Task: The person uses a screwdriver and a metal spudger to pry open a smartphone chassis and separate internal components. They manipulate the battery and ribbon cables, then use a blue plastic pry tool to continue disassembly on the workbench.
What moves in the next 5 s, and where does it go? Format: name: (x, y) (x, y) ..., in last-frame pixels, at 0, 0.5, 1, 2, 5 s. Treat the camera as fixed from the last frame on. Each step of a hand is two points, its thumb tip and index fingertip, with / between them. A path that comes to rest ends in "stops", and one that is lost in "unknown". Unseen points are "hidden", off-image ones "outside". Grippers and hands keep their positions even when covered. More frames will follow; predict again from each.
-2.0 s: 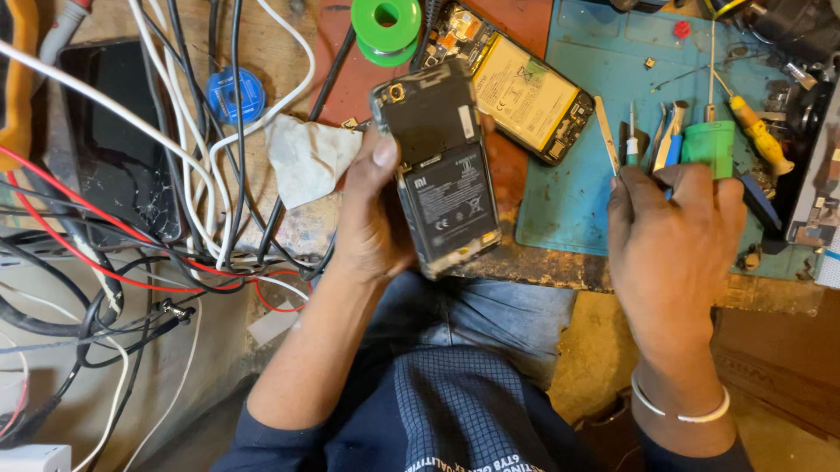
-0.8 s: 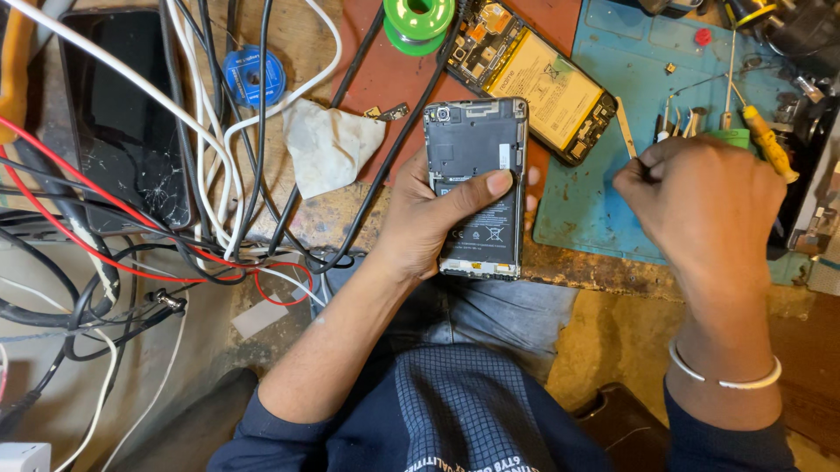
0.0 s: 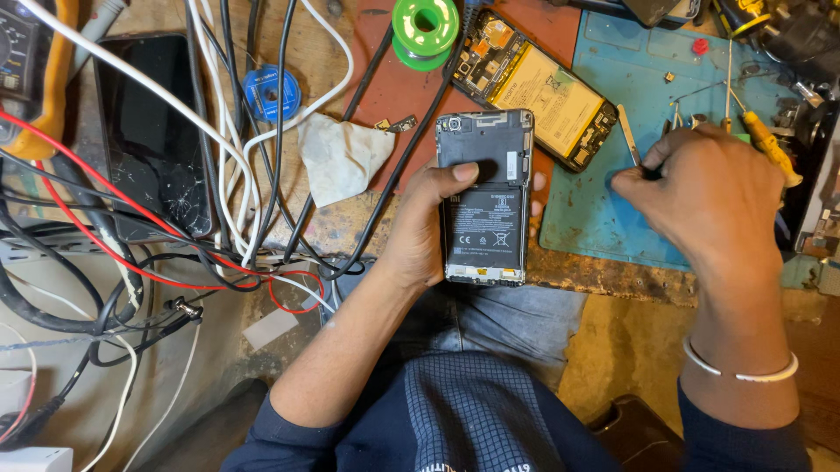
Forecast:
opened smartphone with black Mi battery: (484, 197) (488, 195) (480, 194) (488, 180) (482, 185)
flat metal tweezers (spudger): (635, 156) (651, 144) (754, 132) (596, 213) (586, 214)
left hand: (467, 169)/(519, 153) (465, 157)/(521, 147) (438, 139)/(496, 140) outside unknown
right hand: (633, 180)/(660, 168) (650, 161)/(674, 159) (717, 155)/(673, 184) (525, 215)/(572, 228) (521, 215)/(566, 230)

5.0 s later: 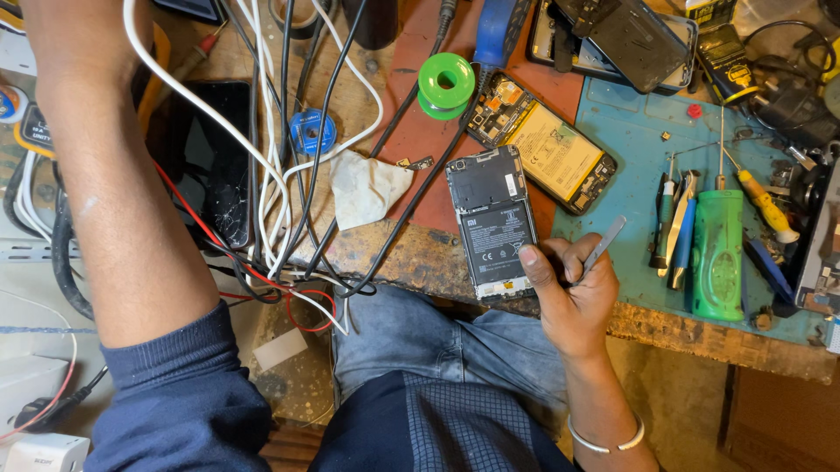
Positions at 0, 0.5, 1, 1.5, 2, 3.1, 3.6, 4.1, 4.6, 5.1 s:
opened smartphone with black Mi battery: (493, 223) (500, 222) (479, 245) (479, 252) (480, 254) (479, 260) (477, 258) (477, 257) (484, 253) (499, 250)
flat metal tweezers (spudger): (592, 257) (601, 263) (642, 282) (613, 255) (621, 245) (634, 261) (614, 265) (591, 251) (658, 245) (629, 272)
right hand: (530, 253)/(572, 271) (535, 256)/(579, 277) (630, 281)/(595, 296) (584, 242)/(582, 224) (579, 233)/(574, 222) (601, 245)/(597, 237) (574, 253)/(575, 245) (573, 247)/(564, 237) (651, 244)/(606, 242) (607, 254)/(600, 228)

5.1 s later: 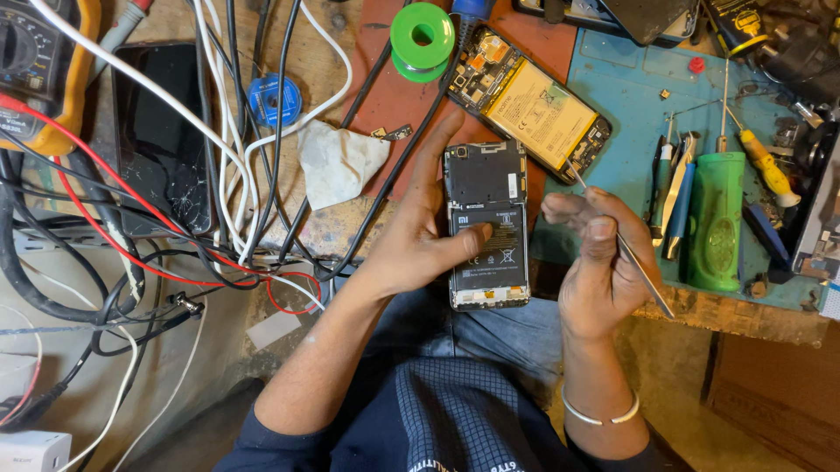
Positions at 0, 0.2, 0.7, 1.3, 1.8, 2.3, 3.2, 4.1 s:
opened smartphone with black Mi battery: (487, 224) (486, 229) (484, 233) (481, 232) (475, 223) (468, 227) (466, 234) (462, 242)
flat metal tweezers (spudger): (622, 243) (593, 212) (550, 197) (530, 208) (588, 176) (591, 257) (583, 272) (576, 263)
left hand: (483, 236)/(457, 113) (481, 244)/(464, 116) (483, 246)/(478, 120) (486, 236)/(478, 125) (471, 212)/(465, 115) (480, 209)/(462, 123) (491, 218)/(463, 143) (491, 226)/(473, 154)
right hand: (599, 225)/(592, 197) (543, 218)/(573, 184) (507, 223)/(523, 163) (503, 236)/(510, 173) (538, 201)/(564, 136) (565, 249)/(564, 220) (545, 261)/(547, 239) (537, 253)/(531, 232)

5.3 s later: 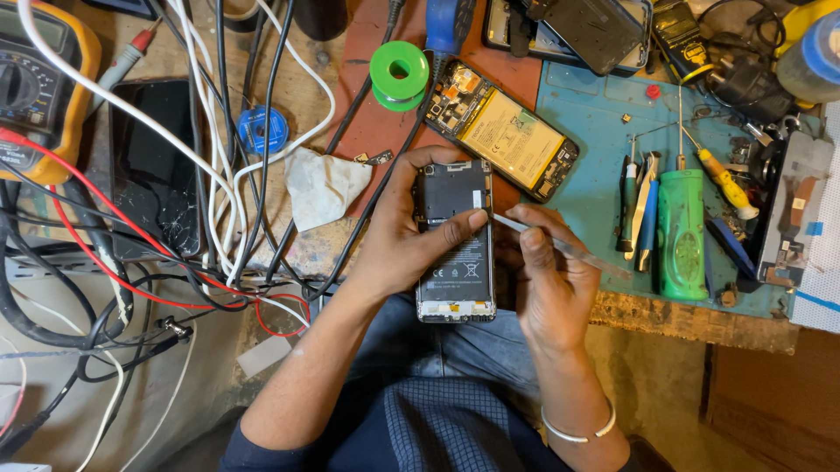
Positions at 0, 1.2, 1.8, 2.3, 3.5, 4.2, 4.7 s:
opened smartphone with black Mi battery: (454, 240) (428, 256) (424, 259) (417, 267) (416, 274) (425, 274) (439, 278)
flat metal tweezers (spudger): (559, 245) (582, 234) (575, 236) (581, 248) (589, 250) (576, 239) (561, 232)
left hand: (482, 222)/(457, 159) (467, 249)/(461, 169) (460, 251)/(459, 175) (450, 260)/(457, 185) (445, 271)/(456, 196) (458, 274)/(466, 190) (473, 283)/(478, 202)
right hand: (534, 236)/(525, 216) (561, 224)/(559, 216) (548, 223)/(557, 217) (555, 231)/(564, 227) (545, 232)/(557, 226) (553, 229)/(553, 222) (546, 228)/(534, 222)

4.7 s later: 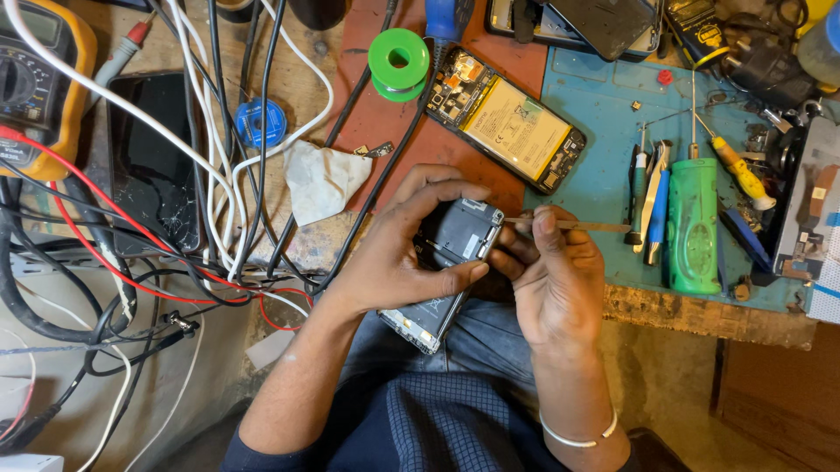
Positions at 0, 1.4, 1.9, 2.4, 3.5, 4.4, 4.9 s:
opened smartphone with black Mi battery: (442, 273) (446, 270) (443, 272) (459, 262) (445, 232) (527, 59) (603, 23)
flat metal tweezers (spudger): (567, 224) (574, 230) (573, 231) (587, 218) (636, 239) (718, 197) (656, 22)
left hand: (476, 277)/(481, 195) (482, 270)/(487, 192) (479, 268)/(484, 192) (501, 279)/(441, 148) (451, 231)/(437, 141) outside/(549, 6) (598, 33)/(578, 21)
right hand: (552, 221)/(540, 215) (549, 224)/(547, 215) (545, 223)/(543, 214) (562, 211)/(557, 205) (595, 240)/(571, 213) (695, 213)/(674, 207) (695, 20)/(694, 27)

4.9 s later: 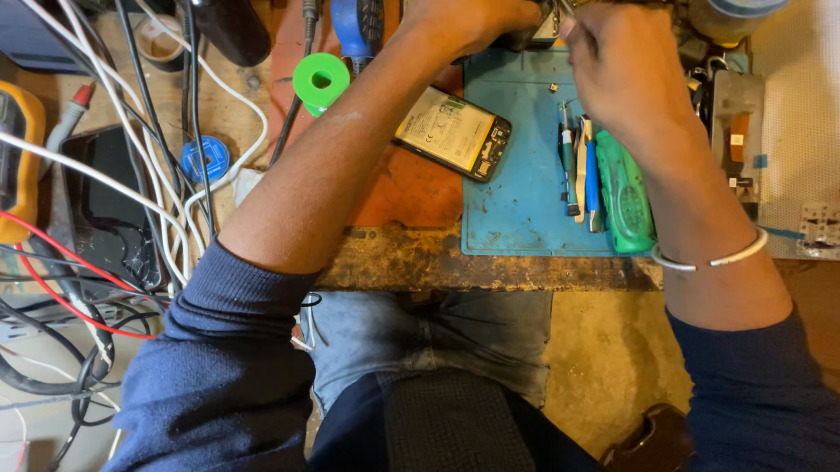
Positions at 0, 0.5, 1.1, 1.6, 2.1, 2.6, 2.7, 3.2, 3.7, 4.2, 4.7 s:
opened smartphone with black Mi battery: (528, 18) (428, 43) (431, 229) (433, 246) (439, 251) (443, 255) (447, 255) (442, 251) (447, 249) (460, 259) (467, 259)
flat metal tweezers (spudger): (566, 9) (729, 21) (632, 261) (547, 283) (537, 286) (541, 287) (549, 284) (524, 282) (526, 274) (544, 277) (546, 275)
left hand: (524, 28)/(505, 21) outside (360, 186)/(417, 137) (363, 194)/(406, 144) (371, 201)/(414, 152) (385, 206)/(414, 151) (386, 210)/(415, 154) (379, 201)/(417, 154) (390, 202)/(432, 148) (391, 214)/(445, 163) (395, 218)/(446, 172)
right hand: (598, 2)/(600, 8) (667, 59)/(652, 92) (587, 249)/(577, 218) (529, 271)/(534, 256) (507, 272)/(518, 261) (511, 272)/(518, 255) (516, 270)/(522, 253) (508, 282)/(507, 260) (512, 285)/(513, 265) (534, 292)/(541, 270) (548, 288)/(542, 274)

